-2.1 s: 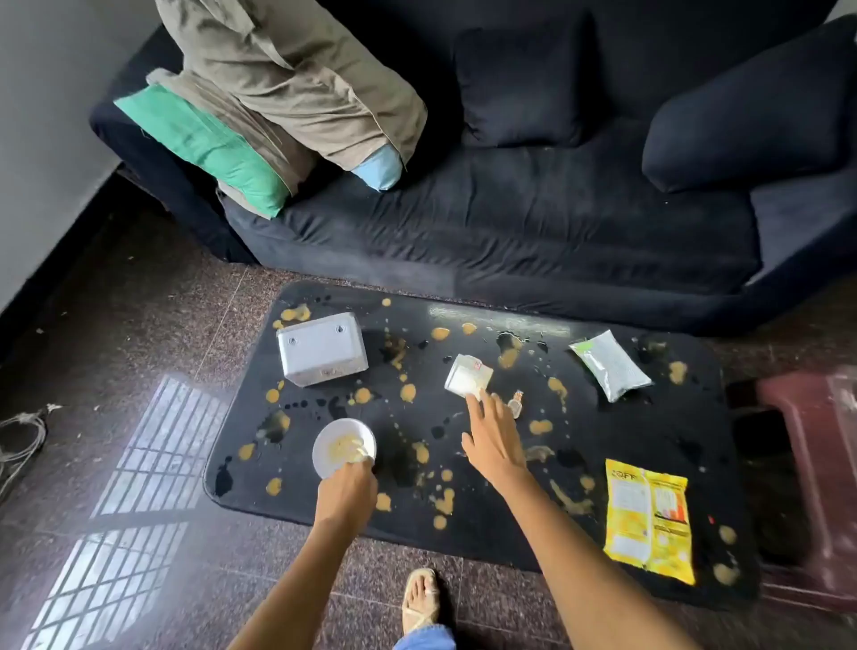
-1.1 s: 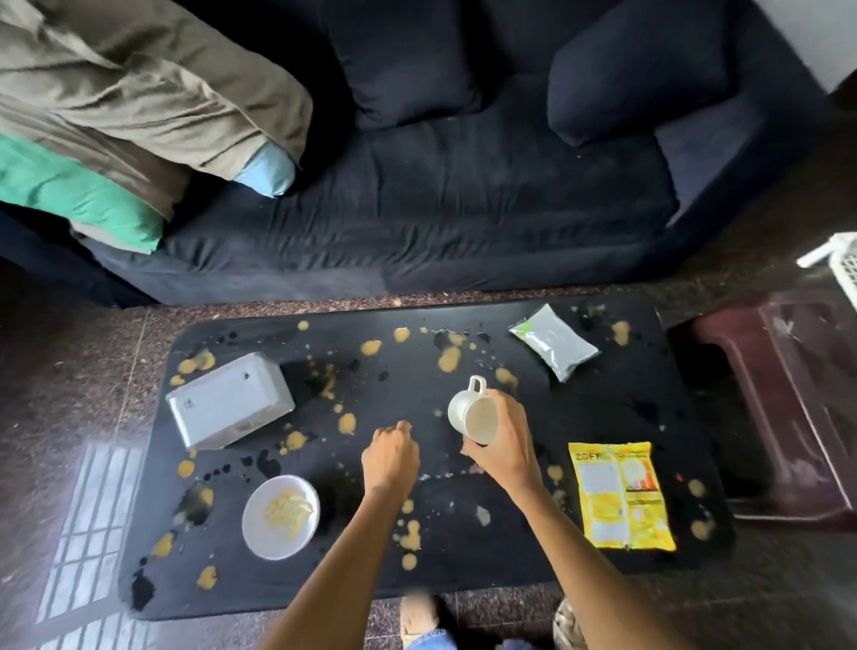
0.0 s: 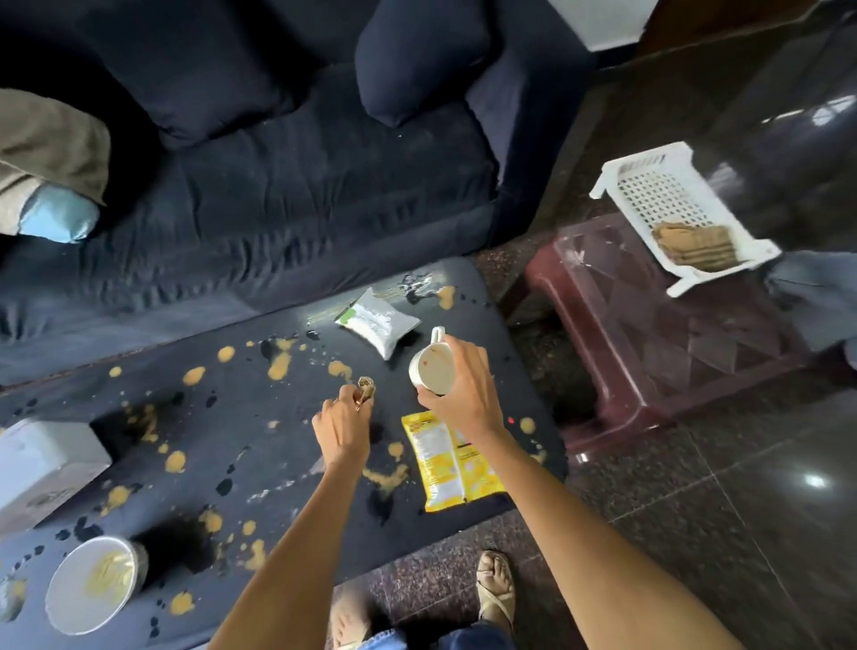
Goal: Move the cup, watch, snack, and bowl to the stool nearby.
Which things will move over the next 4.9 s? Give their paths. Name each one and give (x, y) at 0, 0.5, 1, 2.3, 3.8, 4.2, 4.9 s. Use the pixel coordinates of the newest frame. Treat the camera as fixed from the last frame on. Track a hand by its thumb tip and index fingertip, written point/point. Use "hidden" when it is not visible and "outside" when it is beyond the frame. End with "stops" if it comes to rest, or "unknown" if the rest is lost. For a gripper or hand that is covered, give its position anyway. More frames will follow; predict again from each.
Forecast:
white mug: (433, 367) (671, 337) (704, 343) hidden (705, 348) stops
gold wristwatch: (364, 390) (617, 329) (662, 339) (656, 358) stops
green and silver snack packet: (378, 322) (378, 322) (378, 322) (378, 322) (357, 442) (346, 454) (454, 382)
yellow ZOFF snack packet: (453, 462) (453, 462) (453, 462) (453, 462) (432, 407) (432, 432) (522, 372)
left hand: (364, 396)/(354, 397) (625, 339)/(606, 339) (665, 349)/(648, 350) (346, 371)/(342, 368) (389, 452)/(348, 453) (378, 465)/(338, 465) (474, 374)/(426, 386)
right hand: (419, 392)/(441, 340) (651, 358)/(680, 315) (682, 362)/(709, 323) (396, 348)/(363, 314) (438, 453)/(448, 430) (457, 412)/(471, 389) (534, 364)/(546, 362)

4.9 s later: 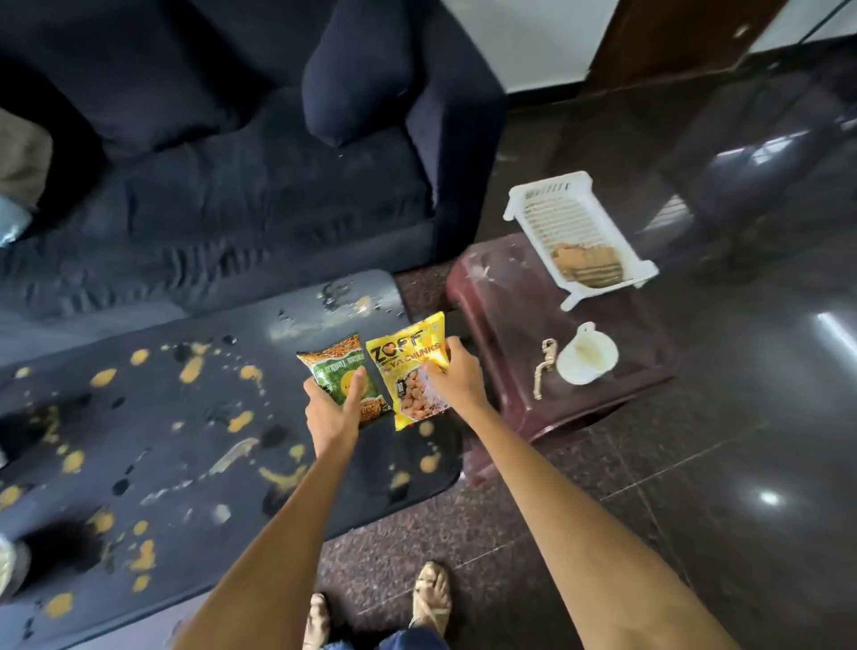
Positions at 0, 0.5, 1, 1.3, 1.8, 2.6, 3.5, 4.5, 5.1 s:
green and silver snack packet: (344, 375) (573, 264) (667, 322) (661, 333) (659, 327) (664, 339) stops
yellow ZOFF snack packet: (410, 369) (648, 279) (690, 336) (660, 336) (665, 355) (626, 338) stops
white bowl with food bits: (9, 567) (9, 567) (9, 567) (9, 567) (9, 567) (9, 567) (9, 567) outside outside
left hand: (363, 369)/(324, 380) (604, 256)/(534, 250) (696, 316)/(646, 315) (682, 330)/(638, 333) (676, 324)/(620, 309) (369, 364)/(373, 372) outside outside outside
right hand: (428, 363)/(439, 361) (672, 282)/(682, 272) (696, 341)/(699, 340) (680, 343)/(662, 334) (686, 317)/(686, 303) (406, 341)/(403, 334) outside/(5, 483) outside outside

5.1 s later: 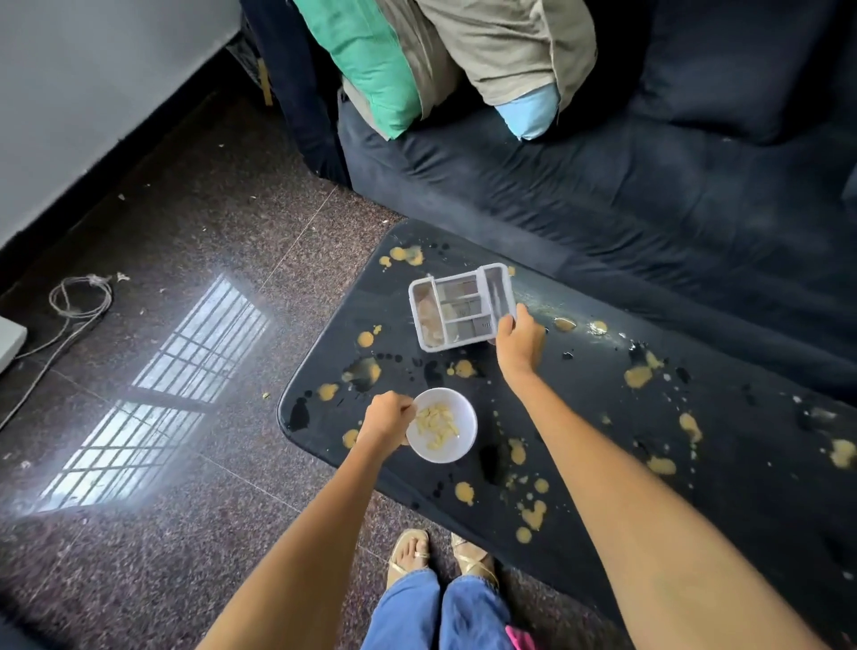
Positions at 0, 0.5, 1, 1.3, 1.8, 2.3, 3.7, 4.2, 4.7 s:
white bowl with food bits: (441, 425) (553, 455) (843, 622) outside outside outside outside outside outside
grey plastic organizer box: (462, 307) (677, 401) outside outside outside outside outside stops
left hand: (404, 409)/(400, 425) (513, 432)/(511, 449) (808, 593)/(804, 617) outside outside outside outside outside outside
right hand: (517, 323)/(515, 331) (739, 439)/(738, 463) outside outside outside outside outside outside outside

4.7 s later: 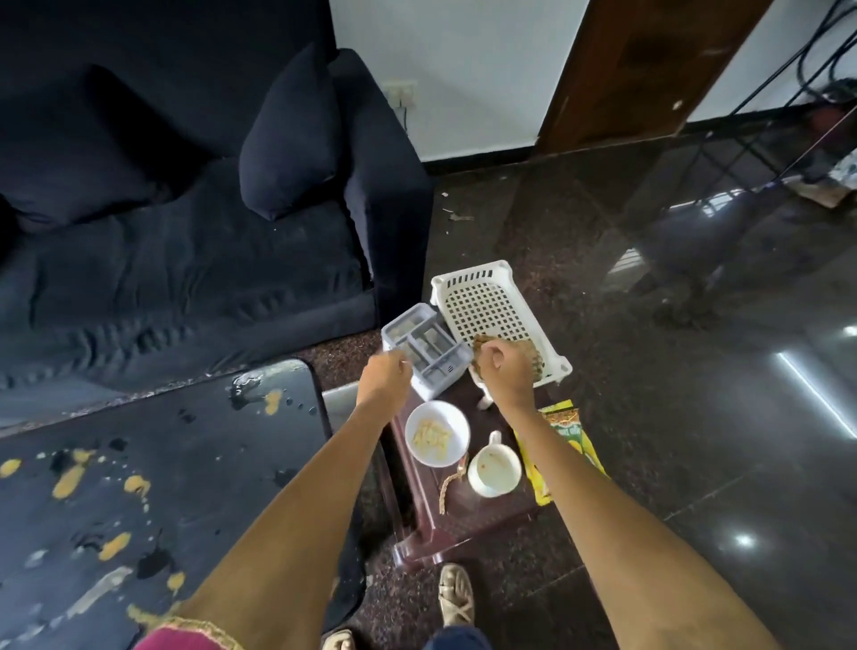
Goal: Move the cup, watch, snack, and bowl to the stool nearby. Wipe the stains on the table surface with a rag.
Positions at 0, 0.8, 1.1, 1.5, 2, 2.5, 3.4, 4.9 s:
brown checked rag: (516, 357) (491, 356) (522, 326) (467, 313) (188, 537) (277, 517) (184, 556) (172, 510)
left hand: (402, 362)/(405, 374) (525, 390)/(507, 376) (520, 389)/(502, 382) (438, 313)/(451, 334) (180, 522)/(178, 517) outside/(143, 643) (63, 585)/(65, 576) (71, 581)/(72, 565)
right hand: (487, 348)/(482, 354) (498, 364)/(503, 347) (515, 324)/(527, 317) (457, 309)/(456, 294) (178, 512)/(170, 528) (281, 538)/(292, 520) (165, 580)/(162, 547) (170, 525)/(150, 499)

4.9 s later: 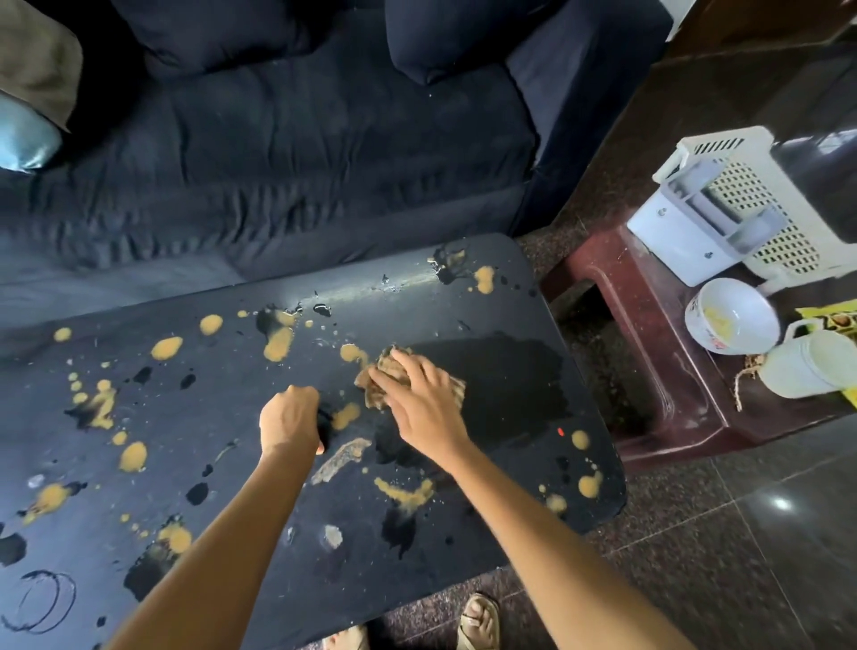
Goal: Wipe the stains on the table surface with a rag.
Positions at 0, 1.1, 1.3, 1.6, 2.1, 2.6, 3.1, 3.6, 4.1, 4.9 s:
brown checked rag: (402, 381) (460, 296) (484, 284) (488, 263) (482, 245) (449, 255) (467, 269) (495, 291) (446, 349) (546, 373)
left hand: (304, 445)/(300, 430) (357, 331)/(337, 301) (354, 328)/(341, 293) (356, 324)/(343, 288) (355, 323)/(344, 292) (357, 323)/(346, 289) (354, 323)/(344, 291) (353, 324)/(342, 293) (361, 323)/(349, 305) (423, 343)/(388, 338)
right hand: (393, 399)/(375, 368) (464, 316)/(446, 282) (466, 286)/(480, 246) (478, 267)/(470, 232) (477, 261)/(464, 223) (446, 271)/(423, 241) (468, 287)/(449, 255) (502, 308)/(474, 280) (455, 364)/(426, 339) (519, 393)/(527, 342)

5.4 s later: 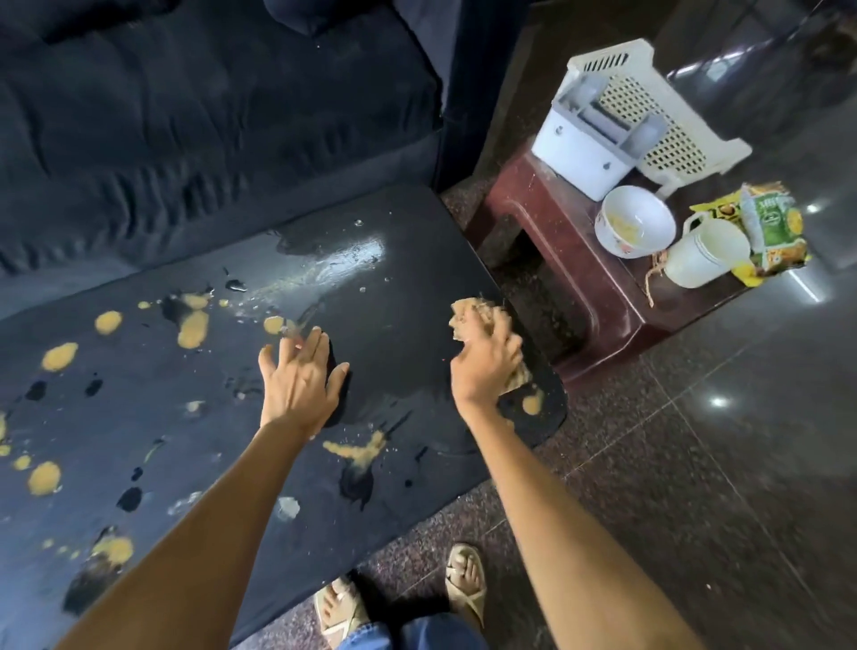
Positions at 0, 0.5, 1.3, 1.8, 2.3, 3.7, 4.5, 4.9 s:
brown checked rag: (485, 338) (498, 363) (471, 410) (421, 451) (353, 490) (413, 381) (241, 430) (226, 407)
left hand: (337, 368)/(315, 348) (328, 410)/(303, 377) (397, 433)/(379, 410) (335, 458)/(313, 439) (297, 499)/(274, 476) (215, 478)/(180, 443) (122, 411)/(89, 386) (135, 413)/(68, 317)
right hand: (471, 360)/(467, 312) (485, 380)/(475, 331) (483, 423)/(449, 408) (422, 465)/(394, 454) (355, 510)/(319, 500) (409, 395)/(407, 366) (262, 442)/(216, 431) (252, 427)/(201, 412)

